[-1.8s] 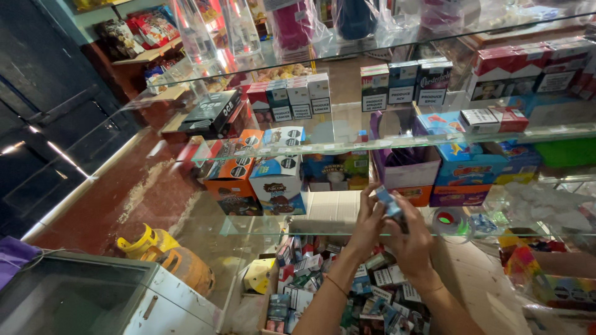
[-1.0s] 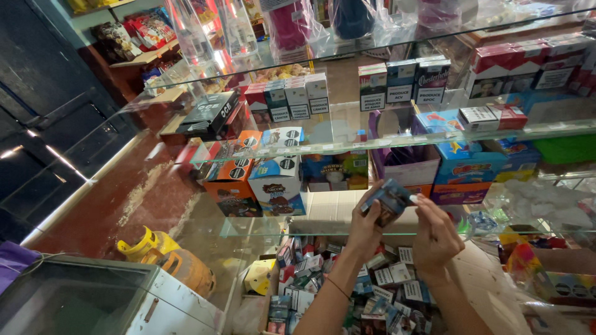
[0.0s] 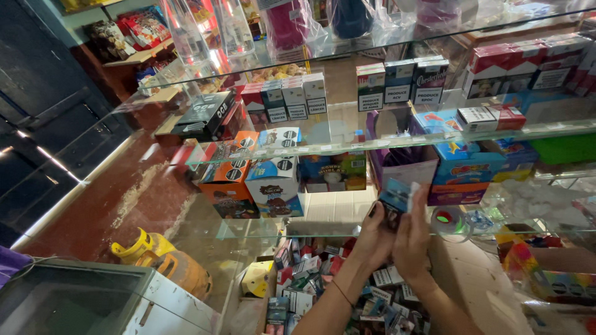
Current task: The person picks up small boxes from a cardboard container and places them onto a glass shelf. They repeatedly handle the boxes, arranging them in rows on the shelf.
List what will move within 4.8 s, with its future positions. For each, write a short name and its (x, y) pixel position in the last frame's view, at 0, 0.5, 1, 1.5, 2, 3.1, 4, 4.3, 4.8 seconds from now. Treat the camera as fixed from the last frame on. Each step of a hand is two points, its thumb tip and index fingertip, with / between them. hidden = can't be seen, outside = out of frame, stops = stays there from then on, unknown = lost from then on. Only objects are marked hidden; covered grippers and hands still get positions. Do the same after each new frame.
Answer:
blue cigarette pack: (394, 202) (352, 184) (384, 197) (373, 201) (376, 200) (408, 92) (401, 85) stops
crumpled white wipe: (413, 194) (357, 226) (379, 200) (403, 195) (390, 199) hidden hidden hidden hidden
left hand: (380, 202)/(399, 195) (345, 191)/(355, 184) (383, 205)/(378, 193) (379, 206)/(375, 192) (378, 205)/(375, 194) (381, 199)/(377, 184) (381, 198)/(387, 194) stops
right hand: (408, 216)/(422, 191) (372, 235)/(357, 222) (390, 220)/(383, 206) (412, 215)/(407, 198) (404, 215)/(394, 197) (405, 101)/(421, 94) (402, 105)/(416, 107) (403, 101)/(416, 105) (408, 89)/(422, 94)

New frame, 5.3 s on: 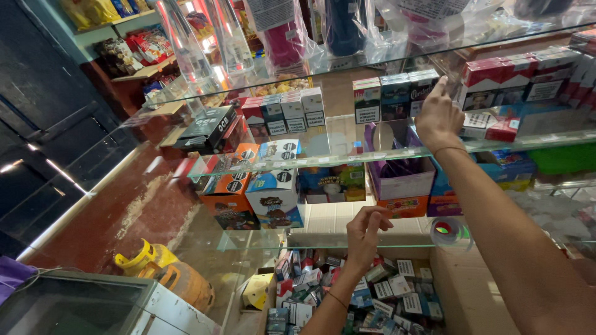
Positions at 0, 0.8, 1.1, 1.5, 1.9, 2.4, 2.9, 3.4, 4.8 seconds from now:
gold cigarette pack: hidden hidden hidden (403, 274) (383, 225) (366, 217) (360, 215) (379, 229) (378, 227)
crumpled white wipe: hidden (422, 81) (423, 88) (459, 172) (440, 203) (356, 219) (358, 221) (387, 218) (384, 226)
left hand: (377, 211)/(388, 212) (403, 275)/(394, 275) (382, 275)/(385, 270) (396, 281)/(390, 276) (380, 219)/(377, 216) (338, 214)/(375, 205) (337, 210)/(371, 210) (367, 212)/(384, 232) (367, 210)/(392, 210)
right hand: (422, 116)/(446, 79) (423, 82)/(429, 78) (430, 81)/(433, 81) (472, 176)/(465, 169) (439, 211)/(441, 193) (362, 245)/(359, 220) (353, 257)/(361, 219) (376, 240)/(390, 209) (374, 245)/(391, 212)

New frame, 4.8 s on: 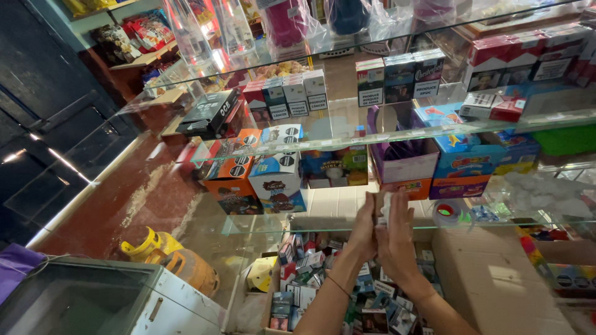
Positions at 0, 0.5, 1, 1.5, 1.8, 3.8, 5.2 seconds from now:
gold cigarette pack: (380, 208) (387, 214) (368, 211) (366, 202) (355, 196) outside outside
crumpled white wipe: (386, 207) (396, 206) (382, 217) (387, 225) (376, 231) hidden hidden
left hand: (369, 192)/(394, 192) (390, 202)/(389, 212) (353, 195)/(365, 196) (374, 197)/(357, 191) (369, 196)/(348, 190) (405, 213)/(395, 189) (427, 249)/(427, 248)
right hand: (376, 225)/(393, 193) (385, 221)/(408, 193) (381, 224)/(382, 204) (387, 219)/(386, 204) (375, 229)/(370, 215) outside unknown

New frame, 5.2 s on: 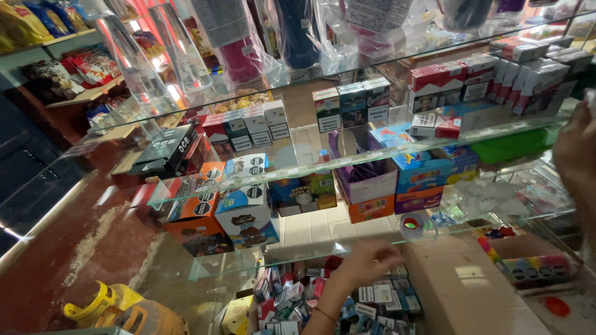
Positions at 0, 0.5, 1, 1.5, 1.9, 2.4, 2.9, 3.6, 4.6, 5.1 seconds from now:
white and red cigarette pack: hidden hidden hidden hidden (347, 232) (351, 229) (351, 230) (328, 220) (337, 225) (364, 224)
crumpled white wipe: hidden (399, 201) (368, 222) (393, 230) (368, 223) (351, 220) (350, 222) (334, 230) (356, 223) (367, 219)
left hand: (400, 261)/(400, 260) (408, 334)/(404, 289) (390, 330)/(388, 307) (393, 276)/(389, 278) (329, 210)/(355, 214) (341, 211)/(363, 224) (344, 212)/(369, 224) (321, 213)/(330, 203) (331, 212)/(337, 208) (360, 221)/(364, 204)

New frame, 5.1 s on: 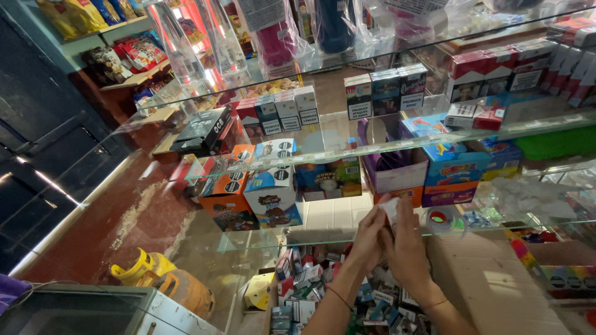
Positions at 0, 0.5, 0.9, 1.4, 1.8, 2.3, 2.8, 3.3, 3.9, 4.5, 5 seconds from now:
white and red cigarette pack: (387, 213) (378, 210) (371, 206) (376, 199) (318, 116) (309, 111) (304, 107) (300, 108) stops
crumpled white wipe: (391, 209) (379, 203) (387, 213) (399, 210) (334, 113) (322, 110) (317, 108) (316, 102) (384, 207) (396, 210) (417, 207)
left hand: (383, 210)/(389, 194) (379, 209)/(379, 195) (357, 199)/(368, 187) (348, 200)/(369, 194) (343, 199)/(372, 192) (342, 198)/(372, 191) (345, 200)/(375, 194) (391, 214)/(402, 221) (419, 331)/(427, 314) outside/(427, 330) (391, 255)/(393, 239)
right hand: (382, 229)/(397, 199) (384, 232)/(383, 201) (391, 228)/(389, 202) (377, 208)/(382, 194) (325, 126)/(329, 112) (312, 126)/(321, 116) (306, 122)/(319, 114) (302, 103)/(317, 100) (391, 199)/(381, 191) (398, 211)/(404, 199) (422, 202)/(424, 199)

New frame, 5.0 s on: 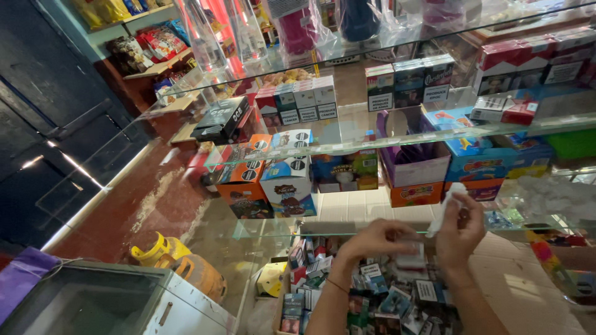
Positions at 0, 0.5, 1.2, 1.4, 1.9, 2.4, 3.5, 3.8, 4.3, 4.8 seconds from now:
white cigarette pack with dark picture: (410, 254) (389, 213) (395, 209) (391, 206) (392, 210) (389, 211) (372, 207) (372, 203) (409, 206) (416, 207)
crumpled white wipe: (447, 205) (426, 201) (397, 197) (396, 198) (394, 202) (392, 207) hidden hidden (414, 195) hidden
left hand: (417, 253)/(420, 237) (378, 198)/(391, 190) (391, 204)/(416, 202) (375, 197)/(393, 185) (386, 201)/(407, 196) (385, 199)/(405, 202) (369, 195)/(373, 194) (368, 194)/(366, 187) (392, 204)/(417, 194) (392, 203)/(409, 194)
right hand: (453, 200)/(455, 196) (398, 228)/(394, 205) (383, 226)/(399, 192) (382, 231)/(402, 196) (387, 226)/(397, 195) (394, 232)/(391, 203) (392, 240)/(381, 205) (397, 230)/(393, 202) (399, 218)/(418, 190) (399, 219)/(432, 189)

